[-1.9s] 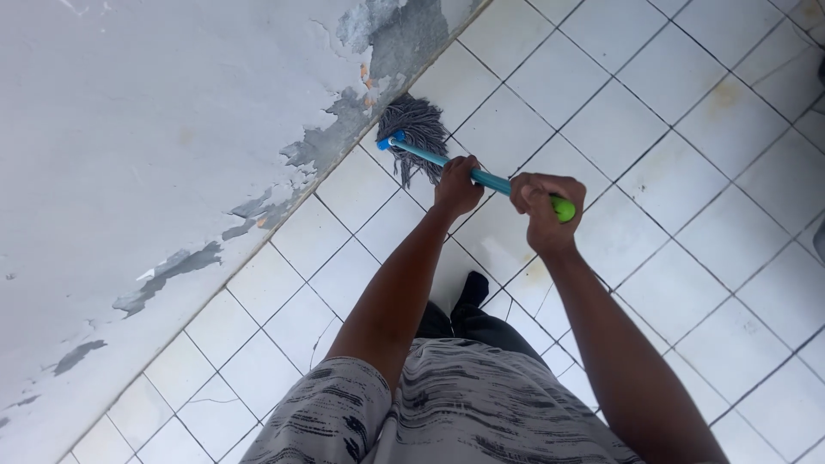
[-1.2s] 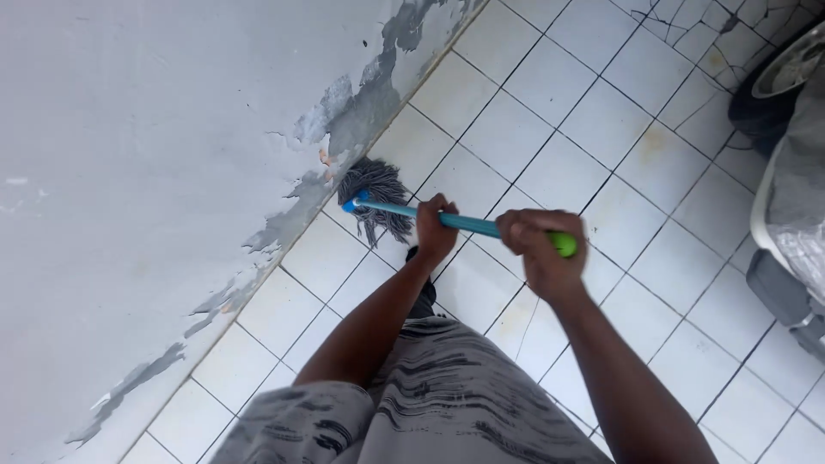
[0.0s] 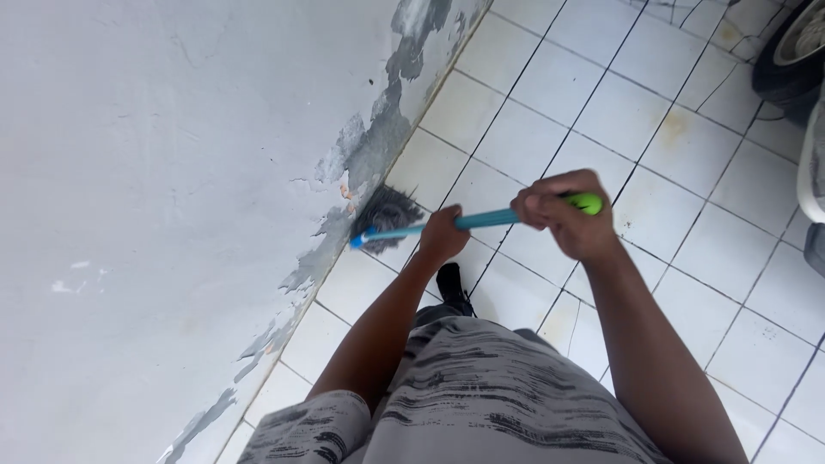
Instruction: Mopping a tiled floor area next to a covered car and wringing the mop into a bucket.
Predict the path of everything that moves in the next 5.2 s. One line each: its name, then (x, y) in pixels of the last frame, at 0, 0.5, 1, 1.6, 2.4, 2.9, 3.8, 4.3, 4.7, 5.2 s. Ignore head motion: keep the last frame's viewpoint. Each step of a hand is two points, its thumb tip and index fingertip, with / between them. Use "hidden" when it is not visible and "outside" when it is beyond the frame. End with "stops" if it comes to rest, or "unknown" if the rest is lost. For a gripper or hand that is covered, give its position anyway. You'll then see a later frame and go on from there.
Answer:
gray string mop with teal handle: (409, 231) (532, 353) outside outside outside outside outside outside outside outside
left hand: (463, 228)/(457, 225) (585, 332)/(568, 339) (616, 460)/(600, 462) outside outside outside outside outside outside outside
right hand: (536, 198)/(547, 216) (703, 460)/outside outside outside outside outside outside outside outside outside

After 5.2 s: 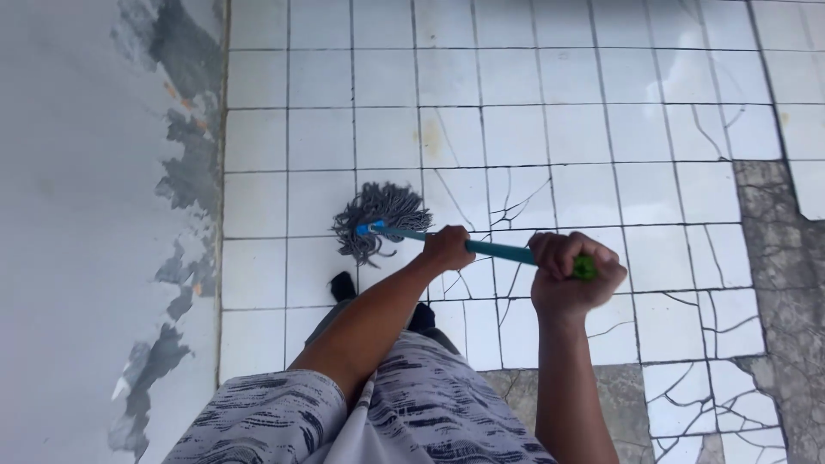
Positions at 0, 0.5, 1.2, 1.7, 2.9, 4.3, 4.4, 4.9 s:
gray string mop with teal handle: (412, 235) (242, 225) (292, 89) (529, 50) (392, 184) (800, 106) (790, 113) (646, 183)
left hand: (470, 254)/(464, 251) (316, 205)/(313, 204) (361, 116)/(353, 123) (572, 106)/(558, 116) (443, 163)/(441, 172) (787, 158)/(775, 162) (787, 158)/(777, 157) (636, 192)/(627, 190)
right hand: (603, 249)/(571, 273) (311, 110)/(313, 152) (341, 46)/(355, 78) outside (515, 45)/(524, 80) outside outside outside

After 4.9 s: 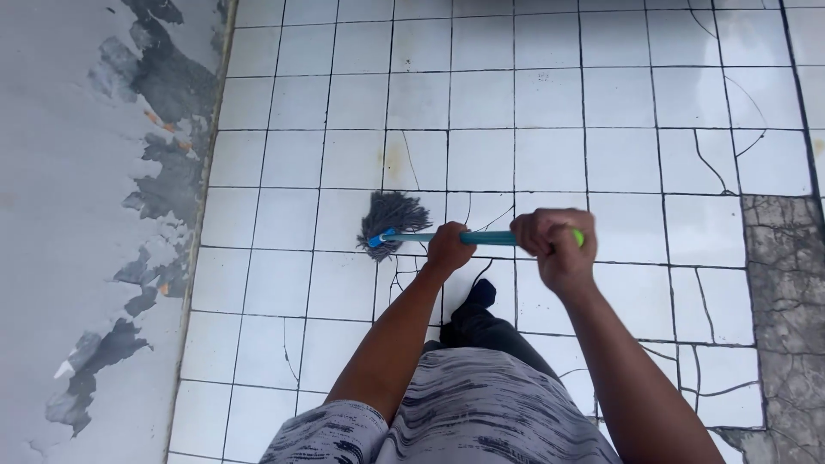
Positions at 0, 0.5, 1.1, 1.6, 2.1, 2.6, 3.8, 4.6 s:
gray string mop with teal handle: (419, 237) (502, 236) outside outside (659, 283) (637, 289) outside outside
left hand: (472, 240)/(467, 237) (539, 245)/(530, 254) outside/(823, 260) outside (658, 293)/(648, 291) (630, 275)/(643, 266) outside outside
right hand: (552, 227)/(556, 247) (642, 297)/(657, 311) outside outside outside outside outside outside

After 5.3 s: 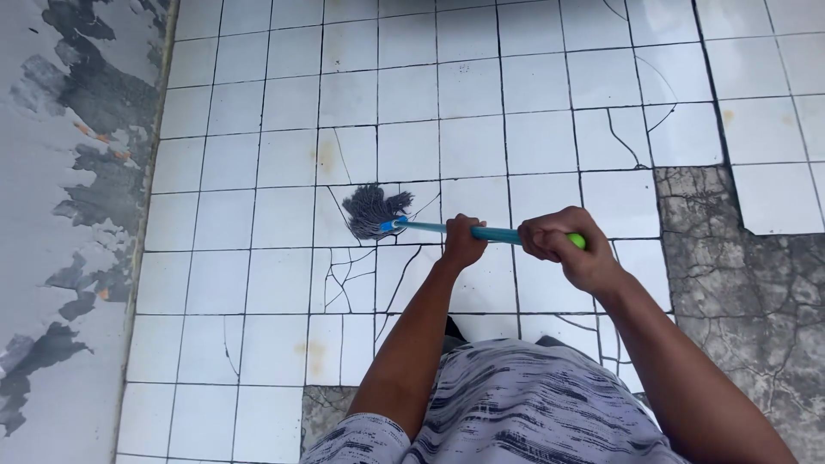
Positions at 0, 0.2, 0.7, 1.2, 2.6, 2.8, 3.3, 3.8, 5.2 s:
gray string mop with teal handle: (433, 227) (499, 224) (775, 281) outside (430, 324) (501, 330) (804, 371) outside (342, 407)
left hand: (485, 225)/(477, 234) (550, 230)/(542, 238) (799, 320)/(768, 318) outside (484, 308)/(478, 313) (549, 302)/(538, 315) (816, 375)/(794, 380) outside (406, 368)/(400, 367)
right hand: (541, 240)/(565, 252) (635, 261)/(655, 274) outside outside (560, 334)/(581, 356) (666, 364)/(690, 392) outside outside outside

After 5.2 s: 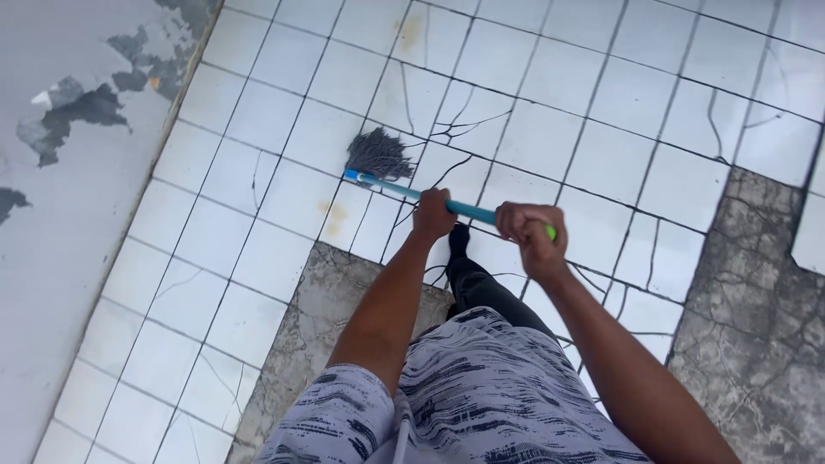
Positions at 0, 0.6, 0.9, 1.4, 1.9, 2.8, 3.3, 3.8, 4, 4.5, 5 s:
gray string mop with teal handle: (402, 191) (341, 74) (299, 41) outside outside outside outside outside outside outside outside
left hand: (452, 208)/(448, 204) (411, 82)/(403, 87) (366, 38)/(363, 55) outside/(246, 12) outside outside outside outside outside outside outside
right hand: (519, 228)/(527, 236) outside outside outside outside outside outside outside outside outside outside

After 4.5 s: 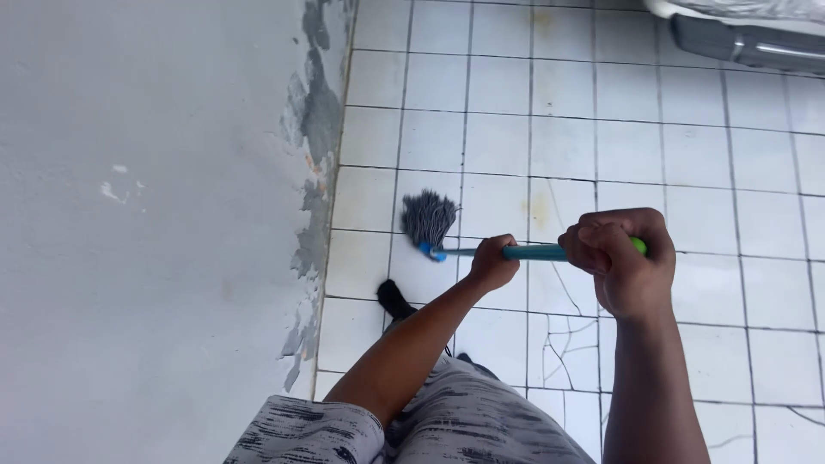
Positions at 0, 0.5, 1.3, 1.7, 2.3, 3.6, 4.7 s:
gray string mop with teal handle: (464, 251) (568, 290) (612, 25) outside (702, 20) outside (731, 140)
left hand: (514, 256)/(514, 254) (599, 284)/(598, 287) (610, 91)/(596, 59) (608, 70)/(586, 47) (697, 101)/(685, 53) (635, 2)/outside (759, 176)/(745, 178)
right hand: (590, 236)/(619, 264) (720, 349)/(709, 358) (700, 34)/(701, 44) outside (809, 12)/(817, 36) outside outside

